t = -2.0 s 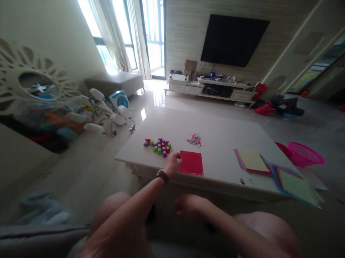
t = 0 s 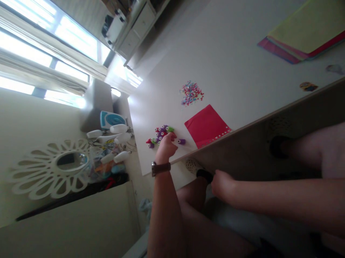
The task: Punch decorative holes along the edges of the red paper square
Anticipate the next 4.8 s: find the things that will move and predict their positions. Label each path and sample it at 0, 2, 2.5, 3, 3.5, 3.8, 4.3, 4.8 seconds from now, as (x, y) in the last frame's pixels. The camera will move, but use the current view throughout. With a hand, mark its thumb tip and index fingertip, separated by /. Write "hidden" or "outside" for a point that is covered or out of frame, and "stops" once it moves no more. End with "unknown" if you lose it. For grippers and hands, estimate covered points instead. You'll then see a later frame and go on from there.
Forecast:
small red craft punch: hidden (178, 138) (192, 125) (202, 119) (227, 111) (221, 115) (227, 112) (231, 113)
left hand: (173, 148)/(176, 139) (178, 139)/(174, 138) (203, 125)/(195, 122) (214, 121)/(207, 119) (224, 140)/(224, 126) (217, 133)/(222, 129) (214, 132)/(220, 132) (216, 134)/(221, 136)

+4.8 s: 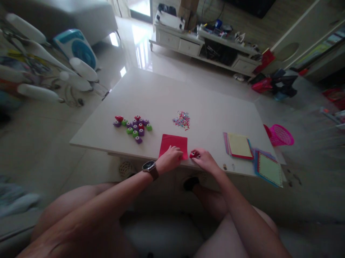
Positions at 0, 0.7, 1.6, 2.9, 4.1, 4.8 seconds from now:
left hand: (179, 160)/(181, 162) (179, 160)/(182, 162) (179, 160)/(181, 162) (179, 160)/(185, 155) (187, 156)/(183, 153) (188, 156)/(182, 149)
right hand: (193, 158)/(190, 155) (190, 159)/(189, 156) (190, 159)/(188, 156) (187, 157)/(187, 157) stops

